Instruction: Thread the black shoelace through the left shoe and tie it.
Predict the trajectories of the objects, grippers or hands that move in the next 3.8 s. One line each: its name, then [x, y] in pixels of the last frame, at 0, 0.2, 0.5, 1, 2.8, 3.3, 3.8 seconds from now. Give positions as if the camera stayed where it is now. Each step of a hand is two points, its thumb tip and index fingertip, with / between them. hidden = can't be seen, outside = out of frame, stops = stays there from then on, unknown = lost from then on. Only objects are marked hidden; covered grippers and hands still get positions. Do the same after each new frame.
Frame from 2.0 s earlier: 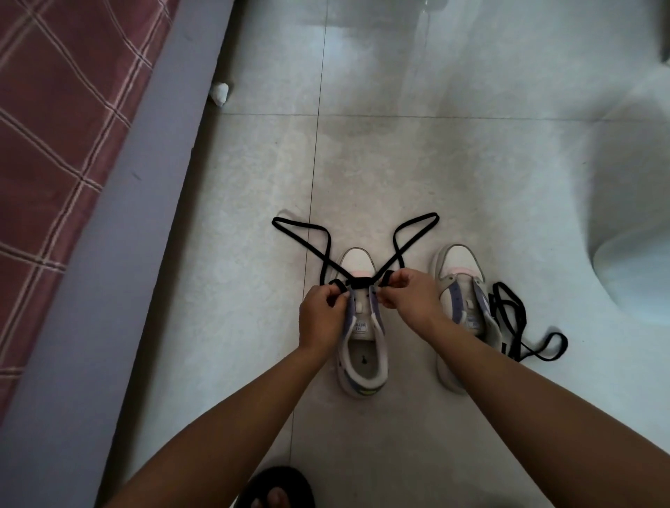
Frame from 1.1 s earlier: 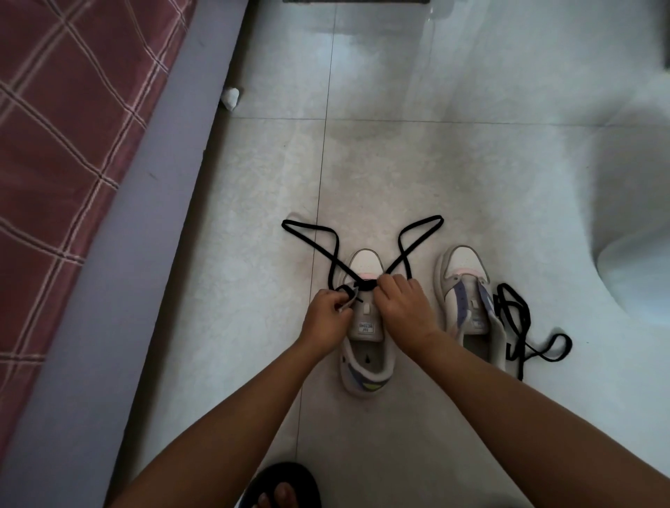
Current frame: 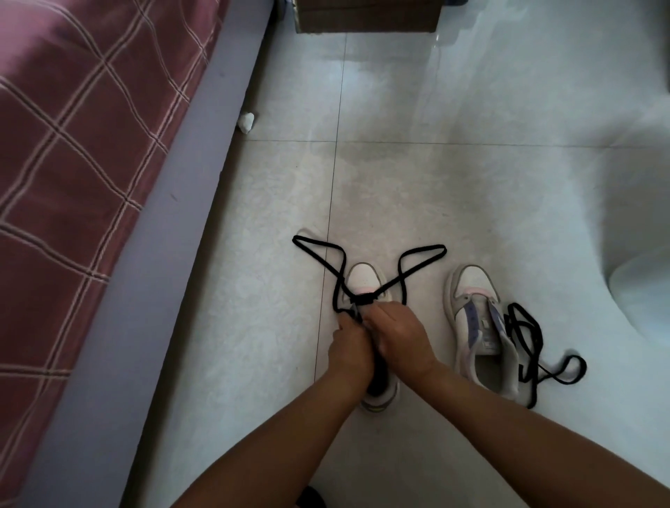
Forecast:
white and purple sneaker: [368, 330] [369, 332] [379, 343] [398, 359] hidden hidden [382, 329]
black shoelace: [363, 299] [365, 299] [385, 308] [407, 313] [411, 314] [400, 343] [391, 369]
left hand: [363, 326]/[351, 320] [368, 330]/[353, 322] [375, 343]/[364, 328] [400, 300]/[409, 298] unknown
right hand: [378, 325]/[373, 328] [379, 337]/[369, 339] [398, 342]/[394, 351] [406, 296]/[406, 290] [387, 352]/[382, 358] unknown

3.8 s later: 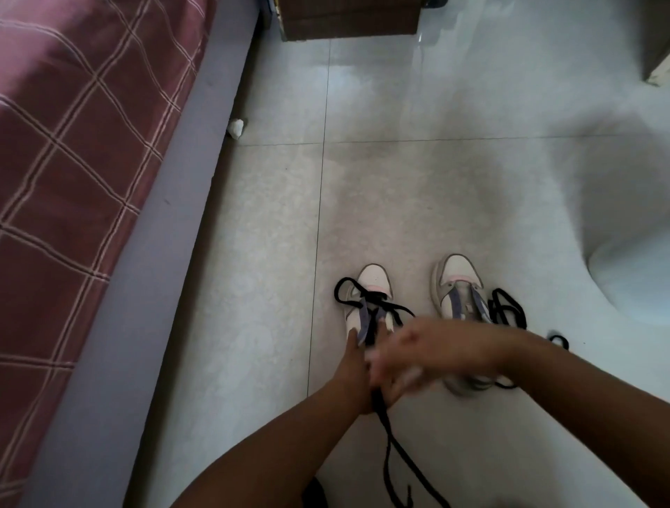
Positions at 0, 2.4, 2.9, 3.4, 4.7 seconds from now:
white and purple sneaker: [371, 318] hidden [370, 331] [371, 337] [367, 323]
black shoelace: [375, 351] hidden [401, 370] [401, 367] [382, 346]

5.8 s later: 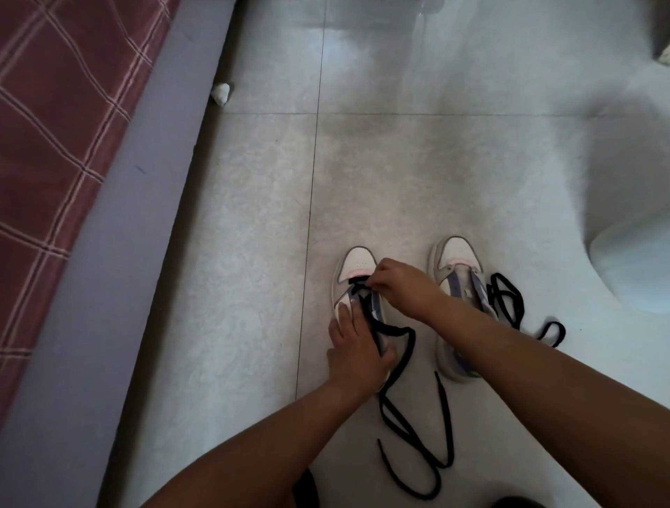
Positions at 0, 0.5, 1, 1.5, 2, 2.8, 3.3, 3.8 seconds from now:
white and purple sneaker: [359, 304] [362, 306] [361, 304] [364, 306] [366, 307] [367, 320] stops
black shoelace: [400, 351] [402, 347] [402, 348] [403, 349] [388, 340] [405, 350] [385, 352] [400, 348]
left hand: [391, 342]/[351, 297] [393, 346]/[355, 297] [393, 346]/[355, 296] [393, 348]/[356, 297] [392, 347]/[357, 299] [360, 310]/[369, 336] [372, 325]/[384, 350] [365, 329]/[383, 350]
right hand: [376, 283]/[364, 279] [370, 287]/[369, 283] [366, 287]/[372, 278] [381, 284]/[379, 281] [389, 304]/[382, 292] [375, 319]/[378, 326] [376, 364]/[381, 377] [408, 330]/[397, 348]

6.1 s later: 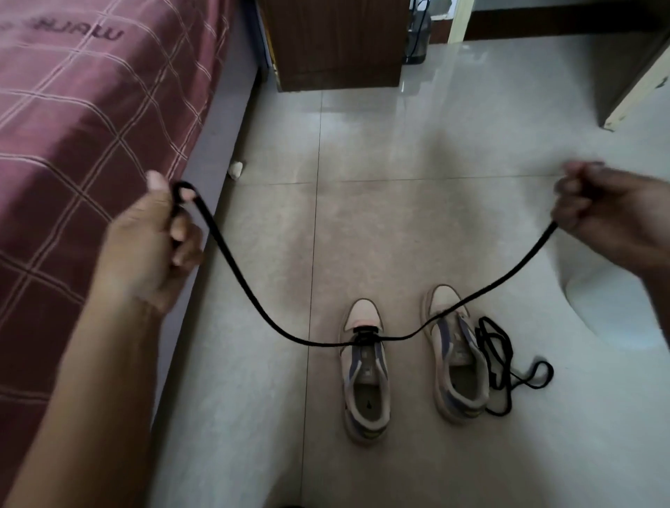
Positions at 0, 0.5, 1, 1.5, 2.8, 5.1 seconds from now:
white and purple sneaker: [365, 369] [365, 369] [365, 369] [365, 369] [364, 365] [342, 346]

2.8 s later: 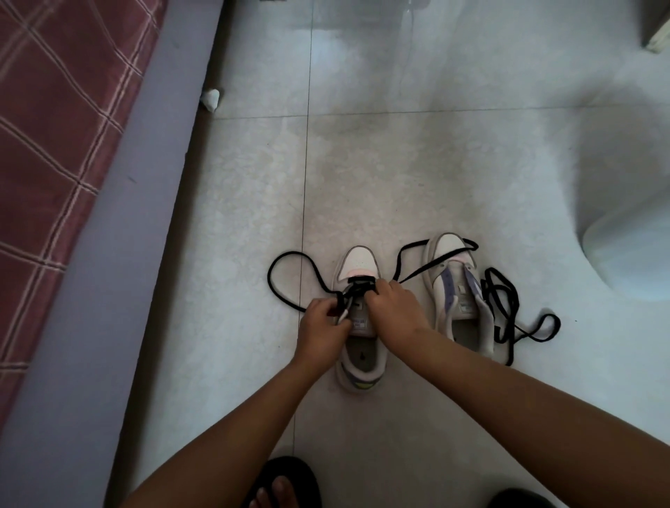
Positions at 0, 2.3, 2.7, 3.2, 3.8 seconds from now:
white and purple sneaker: [359, 319] [335, 298] [332, 313] [330, 322] [330, 322]
black shoelace: [359, 288] hidden [331, 302] [342, 292] [347, 285]
left hand: [346, 319]/[347, 301] [311, 312]/[303, 305] [321, 305]/[310, 286] [349, 300]/[356, 301] [347, 296]/[361, 298]

